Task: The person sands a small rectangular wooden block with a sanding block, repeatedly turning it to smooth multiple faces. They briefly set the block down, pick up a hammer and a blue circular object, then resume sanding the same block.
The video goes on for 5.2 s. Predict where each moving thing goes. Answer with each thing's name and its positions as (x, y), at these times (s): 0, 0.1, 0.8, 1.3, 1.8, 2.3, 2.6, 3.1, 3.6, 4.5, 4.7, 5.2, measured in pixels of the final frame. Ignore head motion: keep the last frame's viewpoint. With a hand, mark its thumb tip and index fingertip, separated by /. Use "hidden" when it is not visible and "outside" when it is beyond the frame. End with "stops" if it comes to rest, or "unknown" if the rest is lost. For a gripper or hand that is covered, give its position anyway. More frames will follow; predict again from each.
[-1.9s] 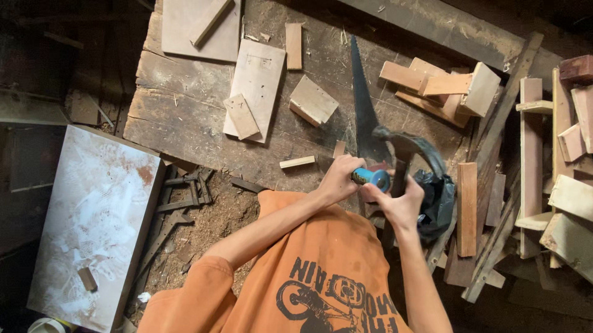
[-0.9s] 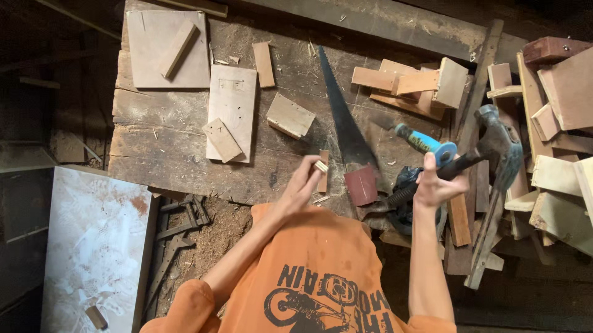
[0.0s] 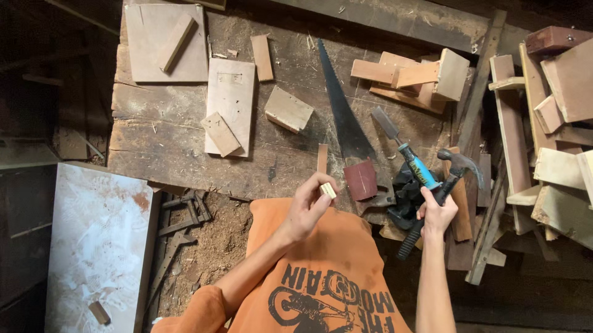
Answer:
small rectangular wooden block: (327, 191) (324, 194) (312, 193) (318, 197) (306, 207) (317, 249) (321, 247) (320, 221) (315, 207) hidden hidden hidden
claw hammer with black handle: (443, 192) (442, 193) (428, 199) (404, 192) (388, 176) (392, 176) (399, 189) stops
chisel with blue handle: (411, 158) (410, 159) (405, 166) (406, 172) (405, 166) (415, 173) stops
dark red sandpaper with pale backing: (360, 180) (360, 180) (360, 180) (360, 180) (360, 180) (360, 180) (358, 187) (364, 186) (331, 223) (338, 241) (338, 235) (336, 247)
left hand: (330, 197)/(335, 192) (329, 199)/(331, 196) (311, 190)/(320, 188) (315, 185)/(320, 191) (305, 210)/(317, 193) (327, 247)/(329, 229) (327, 248)/(331, 230) (318, 204)/(323, 186) (316, 186)/(323, 201) (336, 195)/(337, 200) (337, 193)/(339, 199) (339, 195)/(341, 203)
right hand: (425, 188)/(429, 193) (422, 188)/(428, 192) (412, 188)/(419, 191) (400, 190)/(408, 184) (387, 177)/(394, 167) (388, 175)/(397, 162) (369, 183)/(379, 174) (359, 184)/(361, 178) (350, 229)/(325, 204) (347, 246)/(331, 227) (353, 243)/(332, 225) (351, 251)/(336, 233)

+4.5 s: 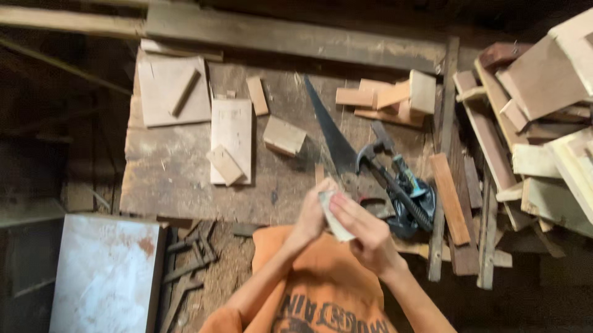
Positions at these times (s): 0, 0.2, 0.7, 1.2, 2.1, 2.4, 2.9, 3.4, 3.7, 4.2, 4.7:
small rectangular wooden block: hidden hidden hidden hidden (331, 189) (331, 187) (337, 202) (332, 191) (333, 211) (330, 190) (331, 190)
dark red sandpaper with pale backing: (336, 216) (337, 210) (337, 219) (335, 221) (352, 211) (357, 210) (367, 208) (344, 219) (351, 207) (342, 215) (344, 199)
left hand: (332, 188)/(334, 194) (333, 186)/(336, 192) (335, 185)/(338, 193) (335, 180)/(338, 188) (332, 184)/(339, 180) (334, 187)/(338, 179) (328, 184)/(337, 202) (324, 187)/(331, 207) (324, 185)/(330, 212) (319, 182)/(328, 206) (327, 181)/(337, 197)
right hand: (347, 229)/(330, 208) (352, 225)/(331, 206) (351, 230)/(334, 211) (345, 230)/(336, 214) (340, 216)/(341, 202) (338, 216)/(343, 196) (365, 209)/(358, 192) (354, 233)/(341, 205) (357, 228)/(345, 206) (354, 232)/(337, 212) (358, 227)/(341, 207)

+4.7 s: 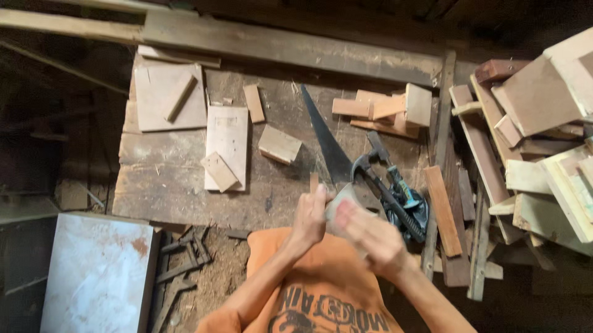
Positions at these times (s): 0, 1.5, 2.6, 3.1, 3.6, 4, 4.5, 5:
dark red sandpaper with pale backing: (344, 209) (343, 211) (353, 205) (342, 211) (342, 212) (344, 223) (346, 216) (342, 229)
left hand: (325, 189)/(334, 205) (323, 190)/(336, 204) (322, 187)/(336, 208) (327, 191)/(330, 212) (325, 194)/(327, 212) (336, 210)/(332, 215) (338, 213)/(331, 207) (329, 196)/(332, 211)
right hand: (355, 235)/(338, 215) (354, 233)/(340, 218) (357, 235)/(344, 222) (355, 231)/(343, 215) (353, 234)/(338, 218) (360, 244)/(345, 223) (354, 242)/(343, 231) (355, 250)/(340, 239)

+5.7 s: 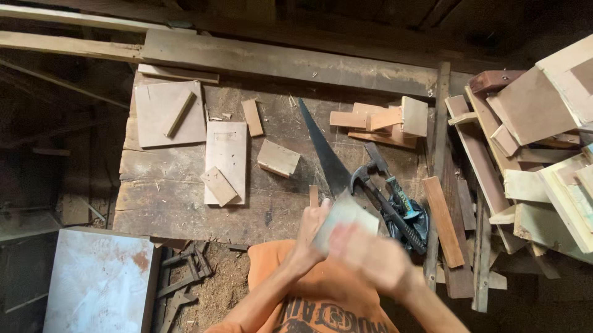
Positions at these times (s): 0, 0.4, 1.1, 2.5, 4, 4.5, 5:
small rectangular wooden block: hidden hidden hidden hidden (329, 201) (333, 215) (332, 219)
dark red sandpaper with pale backing: (344, 222) (343, 225) (342, 227) (339, 209) (339, 228) (343, 244) (348, 242)
left hand: (328, 200)/(329, 220) (334, 208)/(329, 215) (333, 208)/(330, 215) (331, 211)/(333, 207) (322, 197)/(336, 215) (326, 199)/(335, 219) (325, 197)/(335, 220)

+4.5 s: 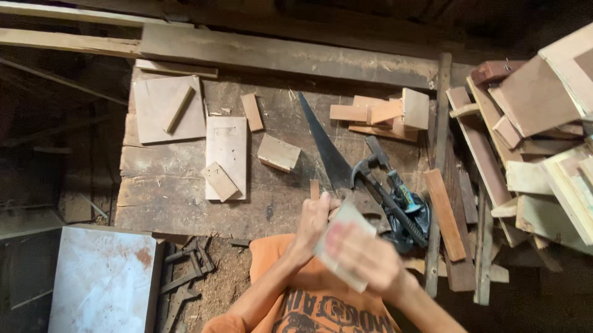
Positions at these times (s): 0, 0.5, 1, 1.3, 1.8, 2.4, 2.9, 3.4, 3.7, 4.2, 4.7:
small rectangular wooden block: (333, 212) (332, 215) (332, 219) (334, 219) (336, 219) (339, 220) (340, 219) (341, 219) (342, 219) (340, 223) (345, 228)
dark red sandpaper with pale backing: (343, 240) (348, 239) (351, 220) (347, 240) (350, 229) (348, 242) (348, 229) (351, 220) (366, 214) (360, 218) (382, 222)
left hand: (325, 196)/(335, 216) (324, 194)/(336, 217) (327, 199)/(336, 216) (327, 196)/(340, 212) (330, 200)/(340, 216) (330, 196)/(338, 222) (330, 199)/(344, 217) (331, 200)/(342, 218) (331, 194)/(349, 214) (332, 198)/(335, 224) (337, 205)/(342, 218)
right hand: (345, 247)/(338, 233) (342, 249)/(333, 237) (353, 239)/(347, 222) (356, 253)/(341, 238) (352, 241)/(344, 231) (354, 262)/(347, 246) (349, 253)/(340, 241) (346, 250)/(339, 237) (378, 220)/(371, 211) (358, 239)/(351, 218) (392, 222)/(382, 208)

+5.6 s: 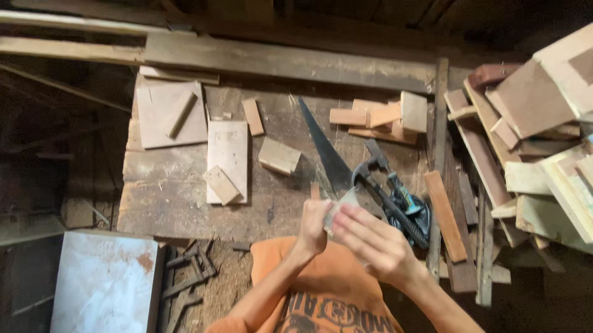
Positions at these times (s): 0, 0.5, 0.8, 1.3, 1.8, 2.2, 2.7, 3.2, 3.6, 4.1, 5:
dark red sandpaper with pale backing: (345, 213) (340, 227) (339, 214) (337, 221) (343, 204) (345, 206) (338, 217) (341, 221) (340, 220) (348, 205) (345, 224)
left hand: (343, 219)/(336, 212) (337, 218)/(335, 208) (337, 219)/(335, 208) (332, 214)/(328, 200) (330, 211)/(329, 199) (335, 209)/(333, 204) (335, 209)/(334, 208) (335, 202)/(340, 210) (337, 210)/(335, 208) (335, 216)/(331, 199) (337, 216)/(334, 206)
right hand: (345, 245)/(332, 232) (342, 244)/(330, 233) (349, 243)/(335, 229) (350, 243)/(333, 228) (351, 234)/(337, 221) (354, 245)/(344, 239) (351, 243)/(335, 230) (354, 239)/(342, 227) (357, 239)/(342, 224) (359, 237)/(344, 223) (350, 235)/(343, 230)

